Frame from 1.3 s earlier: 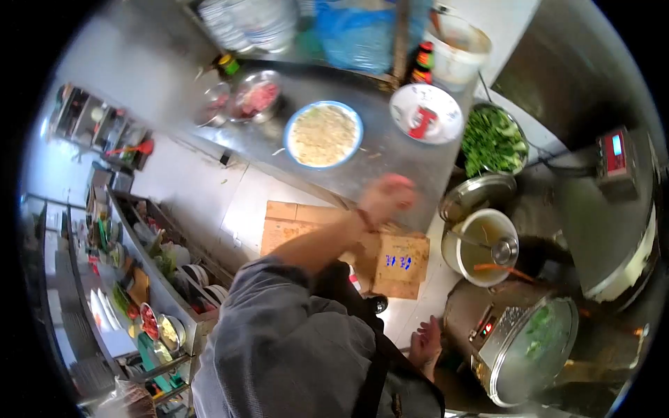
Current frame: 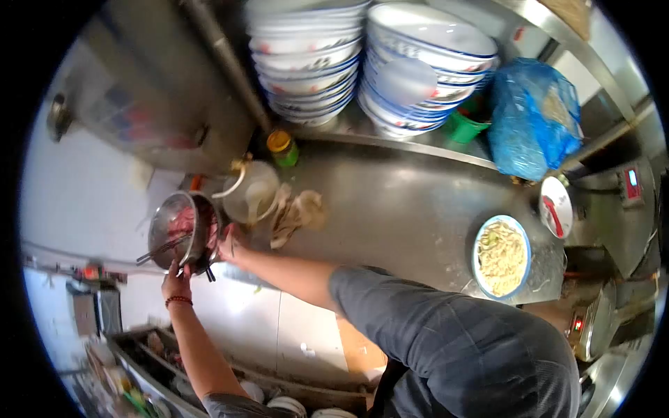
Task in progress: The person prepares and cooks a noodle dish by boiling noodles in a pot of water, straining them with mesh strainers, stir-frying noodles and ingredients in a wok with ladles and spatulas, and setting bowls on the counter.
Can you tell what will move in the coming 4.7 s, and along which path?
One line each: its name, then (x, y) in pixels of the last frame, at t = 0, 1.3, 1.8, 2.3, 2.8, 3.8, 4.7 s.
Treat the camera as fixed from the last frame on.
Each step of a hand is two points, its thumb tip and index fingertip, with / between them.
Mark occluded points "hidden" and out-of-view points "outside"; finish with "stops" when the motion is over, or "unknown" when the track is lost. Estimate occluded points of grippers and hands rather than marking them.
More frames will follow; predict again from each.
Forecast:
white bowl with blue rim: (432, 31) (419, 97) (354, 234) (379, 235) (425, 229) (456, 278) hidden
light blue bowl of noodles: (502, 257) (502, 257) (502, 257) (502, 257) (502, 257) (510, 255) (544, 274)
left hand: (189, 270)/(178, 262) (424, 126)/(388, 62) (335, 278)/(308, 246) (363, 285)/(321, 243) (426, 261)/(393, 232) (461, 306)/(452, 264) (551, 364)/(543, 368)
right hand: (217, 239)/(224, 227) (522, 121)/(502, 99) (400, 245)/(407, 207) (428, 247)/(437, 215) (464, 240)/(471, 222) (500, 284)/(494, 283) outside

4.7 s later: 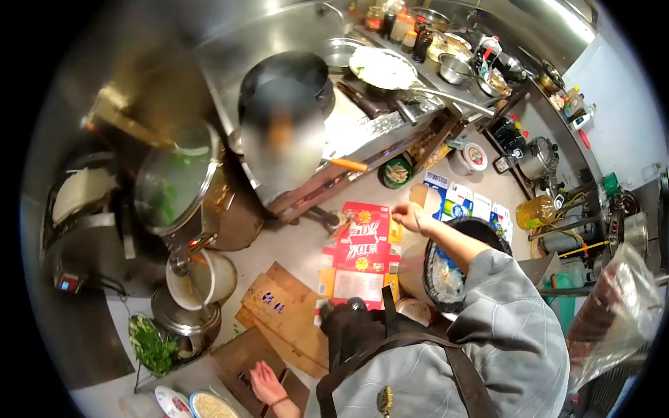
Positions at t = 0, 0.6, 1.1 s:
long-handled strainer of noodles: (383, 69) (389, 52) (392, 58)
left hand: (249, 374)/(259, 370) (422, 96)/(422, 107) (405, 102)/(399, 100)
right hand: (394, 218)/(393, 215) (450, 107)/(452, 114) (382, 58)/(391, 47)

